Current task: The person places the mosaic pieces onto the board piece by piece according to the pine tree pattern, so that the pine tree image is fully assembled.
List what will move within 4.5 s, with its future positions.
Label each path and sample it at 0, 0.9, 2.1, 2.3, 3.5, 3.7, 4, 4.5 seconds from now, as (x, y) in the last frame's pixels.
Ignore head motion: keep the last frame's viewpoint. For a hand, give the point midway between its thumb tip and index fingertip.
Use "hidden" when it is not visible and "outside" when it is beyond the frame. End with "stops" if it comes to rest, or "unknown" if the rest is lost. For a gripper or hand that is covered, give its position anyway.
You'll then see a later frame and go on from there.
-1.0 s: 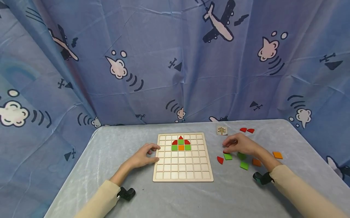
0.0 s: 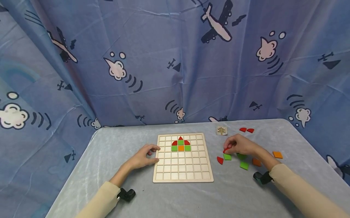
red quarter-circle tile: (226, 150) (216, 141) (191, 138) (188, 139) (169, 149) stops
right hand: (230, 151) (221, 141) (196, 138) (193, 138) (176, 145) stops

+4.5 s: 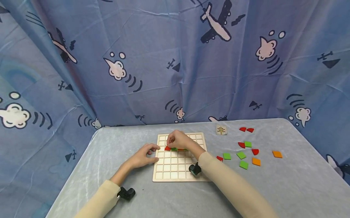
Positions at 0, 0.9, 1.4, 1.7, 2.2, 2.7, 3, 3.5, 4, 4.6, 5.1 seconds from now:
right hand: (174, 146) (175, 147) (178, 143) (189, 139) (210, 135) (226, 139) (225, 142) (223, 154) (223, 160) (223, 161) (221, 155)

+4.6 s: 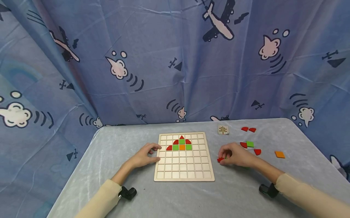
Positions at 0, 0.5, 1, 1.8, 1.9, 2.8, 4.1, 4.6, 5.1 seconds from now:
red quarter-circle tile: (220, 159) (217, 154) (213, 148) (206, 145) (206, 145) (198, 145) (195, 147) stops
right hand: (225, 161) (223, 155) (216, 149) (212, 145) (211, 144) (202, 143) (200, 145) (201, 146) (203, 144)

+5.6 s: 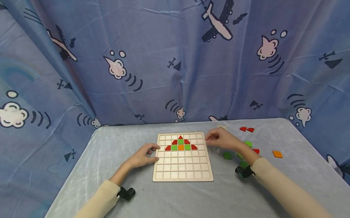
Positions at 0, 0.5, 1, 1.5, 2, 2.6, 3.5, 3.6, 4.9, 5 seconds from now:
green square tile: (227, 156) (227, 156) (227, 156) (227, 155) (227, 156) (225, 154) (213, 148) (210, 148) (188, 150) (187, 150)
right hand: (212, 142) (224, 142) (230, 149) (230, 155) (231, 157) (229, 155) (217, 149) (214, 149) (194, 149) (193, 149)

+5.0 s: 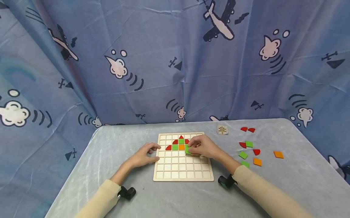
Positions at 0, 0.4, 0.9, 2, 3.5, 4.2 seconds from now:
right hand: (194, 149) (193, 149) (191, 149) (188, 152) (199, 150) (230, 144)

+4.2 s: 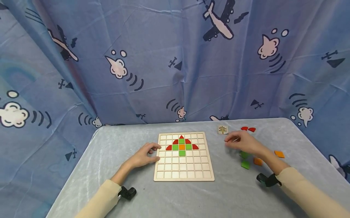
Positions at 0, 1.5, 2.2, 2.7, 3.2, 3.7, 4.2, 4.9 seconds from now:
red quarter-circle tile: hidden (257, 151) (258, 150) (258, 150) (255, 149) (237, 144) (222, 147) (205, 152)
right hand: (230, 143) (258, 151) (260, 152) (260, 152) (260, 149) (243, 144) (228, 148) (209, 150)

